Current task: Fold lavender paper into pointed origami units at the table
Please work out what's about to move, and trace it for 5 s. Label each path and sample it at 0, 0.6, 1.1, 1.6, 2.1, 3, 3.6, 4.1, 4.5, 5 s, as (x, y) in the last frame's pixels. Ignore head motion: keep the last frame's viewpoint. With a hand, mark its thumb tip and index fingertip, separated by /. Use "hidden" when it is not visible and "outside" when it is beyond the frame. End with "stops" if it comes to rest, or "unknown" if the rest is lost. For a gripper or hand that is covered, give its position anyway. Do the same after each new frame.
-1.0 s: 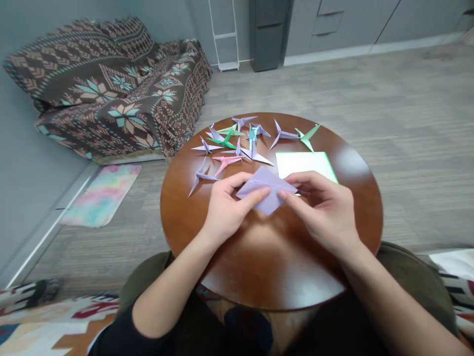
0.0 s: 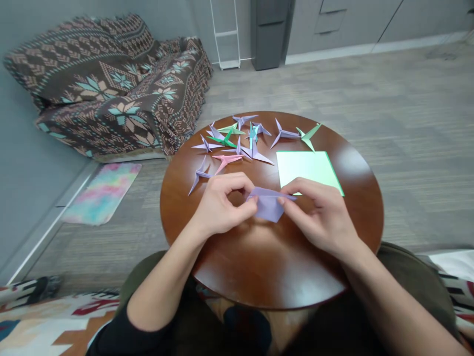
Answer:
folded lavender paper: (268, 202) (270, 201) (256, 195) (275, 194) (275, 189) (268, 181) (267, 180) (265, 186) (265, 192) (262, 182)
left hand: (255, 200)/(254, 204) (265, 200)/(263, 201) (257, 189)/(246, 195) (262, 197)/(252, 199) (261, 183)/(263, 175) (270, 193)/(263, 173) (265, 191)/(263, 194) (257, 182)/(250, 180) (266, 193)/(257, 179) (268, 189)/(259, 191)
right hand: (282, 199)/(282, 205) (279, 199)/(280, 205) (290, 187)/(290, 189) (284, 188)/(286, 193) (284, 184)/(285, 186) (281, 190)/(288, 178) (281, 195)/(277, 191) (291, 193)/(273, 199) (289, 195)/(274, 198) (284, 195)/(273, 197)

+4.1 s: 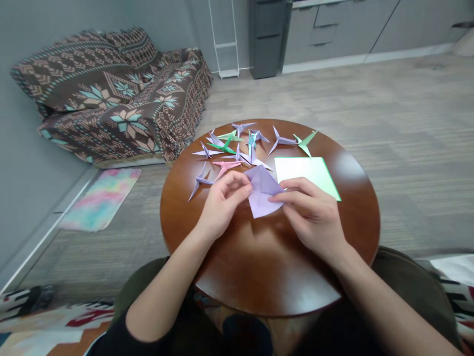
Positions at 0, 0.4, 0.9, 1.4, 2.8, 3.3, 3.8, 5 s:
folded lavender paper: (264, 192) (263, 198) (260, 188) (267, 200) (271, 225) (267, 234) (277, 220) (270, 223)
left hand: (256, 188)/(249, 186) (264, 198)/(256, 185) (266, 195)/(257, 197) (274, 212)/(273, 184) (271, 195)/(283, 213) (284, 220)/(278, 226) (269, 201)/(286, 201) (256, 190)/(280, 216)
right hand: (288, 199)/(271, 204) (287, 201)/(272, 204) (281, 200)/(271, 203) (270, 208)/(265, 200) (273, 202)/(278, 204) (275, 207)/(280, 213) (280, 195)/(291, 206) (279, 196)/(279, 204)

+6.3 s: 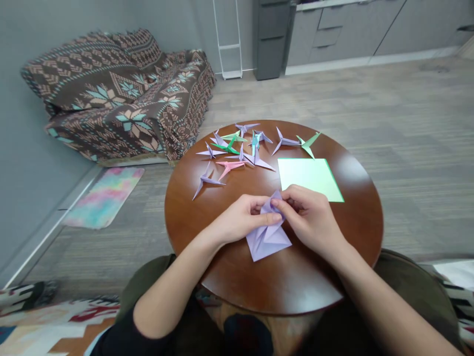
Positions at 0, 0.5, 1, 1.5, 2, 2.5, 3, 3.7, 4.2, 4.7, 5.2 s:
folded lavender paper: (268, 231) (265, 233) (272, 219) (281, 218) (276, 220) (273, 227) (272, 224) stops
left hand: (288, 221)/(283, 220) (283, 217)/(276, 228) (282, 209)/(282, 210) (282, 204)/(283, 217) (276, 196)/(281, 217) (287, 224)/(290, 215) (283, 214)/(287, 215) (278, 205)/(288, 204) (284, 213)/(286, 213) (281, 203)/(285, 215) (275, 196)/(280, 219)
right hand: (274, 202)/(274, 210) (273, 203)/(271, 210) (282, 194)/(281, 202) (272, 203)/(282, 210) (272, 202)/(283, 209) (274, 203)/(282, 211) (274, 203)/(278, 208) (272, 207)/(277, 208) (279, 195)/(279, 205) stops

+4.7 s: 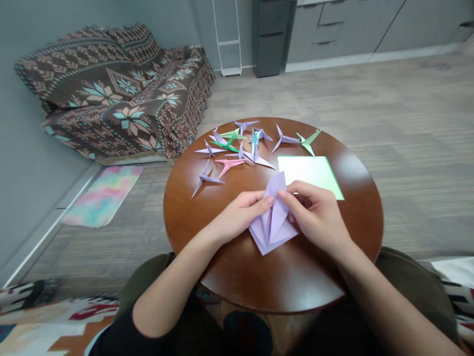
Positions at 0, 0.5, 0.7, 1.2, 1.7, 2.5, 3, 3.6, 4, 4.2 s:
folded lavender paper: (273, 216) (272, 219) (271, 216) (271, 224) (271, 221) (270, 226) (271, 234) (271, 228) (269, 227) (268, 225)
left hand: (281, 201)/(285, 214) (274, 194)/(280, 217) (268, 187)/(282, 213) (282, 207)/(280, 220) (277, 196)/(286, 213) (280, 201)/(272, 219) (285, 210)/(274, 226) (283, 208)/(275, 222) (280, 201)/(280, 212) (277, 200)/(278, 205)
right hand: (279, 194)/(278, 206) (276, 196)/(277, 204) (279, 193)/(280, 201) (278, 195)/(278, 207) (277, 194)/(276, 203) (276, 195)/(276, 204) (269, 204)/(278, 208) (282, 190)/(283, 195) (274, 195)/(279, 201) (274, 197)/(279, 202)

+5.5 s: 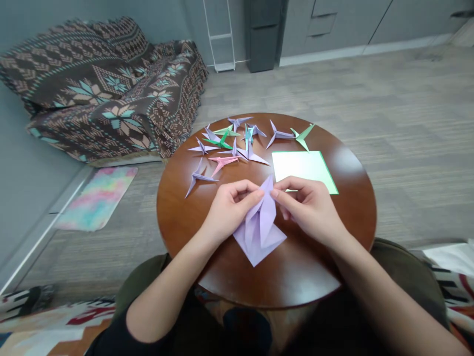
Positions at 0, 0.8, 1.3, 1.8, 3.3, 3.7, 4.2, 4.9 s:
folded lavender paper: (261, 223) (261, 225) (262, 227) (264, 232) (269, 239) (269, 240) (275, 229) (274, 214)
left hand: (273, 194)/(267, 202) (269, 194)/(269, 197) (271, 196)/(271, 199) (274, 201)/(278, 203) (279, 204)/(272, 210) (279, 204)/(274, 212) (282, 208)/(274, 213) (275, 205)/(264, 202)
right hand: (265, 193)/(272, 199) (260, 201)/(271, 211) (267, 192)/(272, 200) (265, 196)/(271, 198) (264, 198)/(272, 200) (272, 190)/(274, 195) (277, 188)/(280, 196) (267, 194)/(274, 177)

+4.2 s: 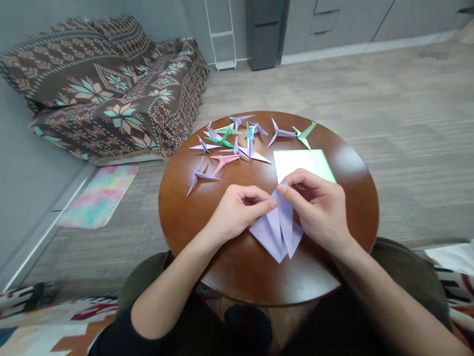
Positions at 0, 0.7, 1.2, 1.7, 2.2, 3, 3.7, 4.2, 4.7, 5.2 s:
folded lavender paper: (278, 227) (276, 212) (288, 172) (264, 198) (262, 208) (265, 216) (275, 217) (271, 217) (274, 206) (270, 210)
left hand: (284, 206)/(277, 211) (277, 203)/(266, 200) (263, 196)/(258, 186) (273, 195)/(269, 187) (272, 199)/(268, 199) (273, 198)/(273, 193) (267, 197)/(262, 191) (264, 194)/(258, 186) (270, 190)/(270, 193) (277, 197)/(270, 197)
right hand: (279, 187)/(283, 194) (269, 192)/(276, 176) (286, 178)/(306, 159) (273, 189)/(282, 187) (269, 203)/(272, 207) (267, 206)/(273, 217) (268, 207)/(278, 194) (264, 208)/(271, 218) (266, 198)/(275, 211) (262, 204)/(276, 217)

